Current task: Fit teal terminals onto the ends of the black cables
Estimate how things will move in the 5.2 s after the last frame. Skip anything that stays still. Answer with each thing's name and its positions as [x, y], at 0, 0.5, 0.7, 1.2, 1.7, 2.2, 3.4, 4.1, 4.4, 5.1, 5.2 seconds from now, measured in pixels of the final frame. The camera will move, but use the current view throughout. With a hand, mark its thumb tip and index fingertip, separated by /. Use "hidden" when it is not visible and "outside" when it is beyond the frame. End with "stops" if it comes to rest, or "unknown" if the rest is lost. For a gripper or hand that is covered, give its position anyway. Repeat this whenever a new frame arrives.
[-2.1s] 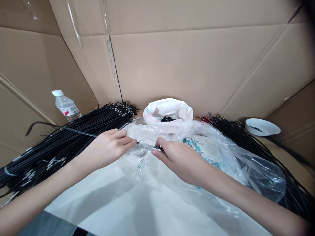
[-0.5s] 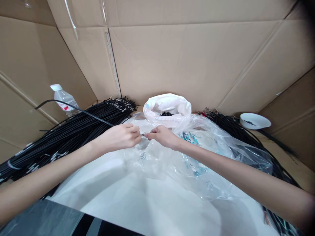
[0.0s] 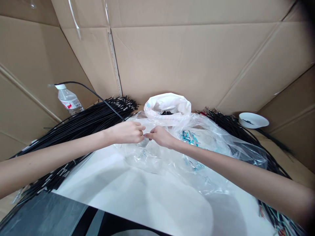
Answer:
black cable: [101, 99] [103, 91] [102, 91] [110, 96] [111, 98] [112, 98] [135, 98] [137, 98] [132, 94] [138, 91] [137, 91]
black thread snips: [149, 136] [151, 137] [151, 134] [149, 140] [147, 141] [146, 143] [146, 140] [147, 144] [147, 142] stops
left hand: [139, 133]/[136, 139] [137, 127]/[135, 133] [136, 128]/[134, 134] [129, 127]/[136, 133] [131, 127]/[135, 135] [131, 130]/[138, 136] [138, 130]/[144, 135] [138, 134]/[144, 139] [136, 132]/[143, 137] stops

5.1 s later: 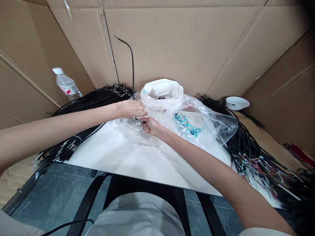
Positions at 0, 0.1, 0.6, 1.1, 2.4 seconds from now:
black cable: [133, 73] [133, 73] [128, 73] [123, 70] [134, 76]

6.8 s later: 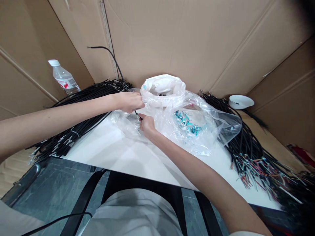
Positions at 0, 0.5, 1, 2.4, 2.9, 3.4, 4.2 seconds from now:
black cable: [120, 71] [120, 74] [119, 74] [121, 77] [115, 77] [112, 75] [89, 96]
black thread snips: hidden [141, 118] [141, 119] hidden hidden [145, 120] [160, 115]
left hand: [132, 106]/[134, 110] [132, 107]/[134, 111] [131, 106]/[133, 110] [133, 106]/[134, 109] [131, 103]/[132, 107] [129, 102]/[131, 106] [118, 91]/[115, 89]

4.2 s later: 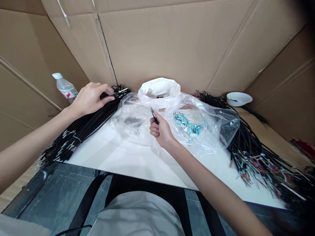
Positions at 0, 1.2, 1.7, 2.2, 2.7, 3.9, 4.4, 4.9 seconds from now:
black cable: [89, 104] [88, 116] [88, 116] [88, 116] [88, 116] [90, 117] [111, 114] [121, 112]
black thread snips: [155, 117] [149, 120] [152, 122] [153, 115] [151, 114] [152, 102] [208, 115] [199, 129]
left hand: [114, 97]/[112, 95] [160, 186]/[159, 169] [151, 183]/[154, 185] [136, 112]/[134, 114] [135, 111]/[132, 111] [110, 139]/[113, 139] [150, 117]/[153, 120] [157, 109]/[157, 116]
right hand: [154, 112]/[153, 121] [149, 116]/[148, 122] [152, 119]/[152, 124] [153, 111]/[152, 115] [150, 112]/[148, 115] [151, 97]/[154, 114] [196, 115]/[210, 125] [188, 126]/[198, 138]

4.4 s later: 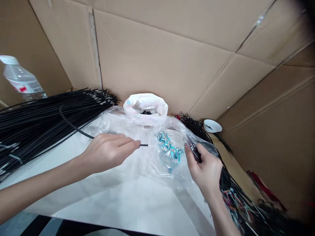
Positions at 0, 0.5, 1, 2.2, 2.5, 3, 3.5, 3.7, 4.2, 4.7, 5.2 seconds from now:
black cable: [81, 132] [97, 131] [99, 142] [94, 160] [95, 163] [95, 163] [93, 151] [93, 152] stops
black thread snips: [194, 151] [185, 165] [178, 144] [187, 145] [183, 147] [181, 147] [189, 157] [184, 161] [182, 159] stops
left hand: [134, 146]/[136, 148] [143, 137]/[142, 144] [152, 149]/[161, 147] [155, 152]/[154, 162] [151, 152]/[153, 153] [148, 153]/[155, 148] [134, 151]/[147, 152] [132, 153]/[146, 154] stops
right hand: [183, 149]/[195, 163] [173, 160]/[182, 175] [168, 140]/[173, 152] [177, 140]/[177, 147] [172, 143]/[173, 152] [169, 144]/[169, 151] [183, 156]/[187, 163] [178, 161]/[182, 167] [175, 158]/[179, 165] stops

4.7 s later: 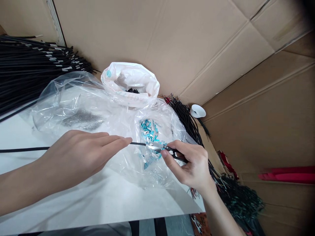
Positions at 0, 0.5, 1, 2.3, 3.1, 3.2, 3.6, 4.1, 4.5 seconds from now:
black cable: [32, 149] [31, 149] [33, 149] [29, 139] [29, 127] [28, 126] [26, 128] [47, 123] outside
black thread snips: [170, 151] [171, 151] [168, 152] [158, 148] [155, 143] [155, 141] [169, 127] [113, 209] [83, 178]
left hand: [107, 145]/[127, 143] [105, 145]/[127, 143] [108, 146]/[127, 144] [110, 145]/[129, 148] [111, 150]/[129, 152] [111, 149]/[132, 152] [111, 135]/[128, 141] [116, 121]/[123, 119] [116, 118]/[124, 117]
right hand: [164, 151]/[166, 157] [165, 151]/[168, 157] [161, 152]/[166, 158] [150, 150]/[161, 154] [144, 145]/[164, 153] [145, 142]/[164, 150] [165, 125]/[170, 138] [107, 218]/[117, 204] [78, 186]/[91, 176]

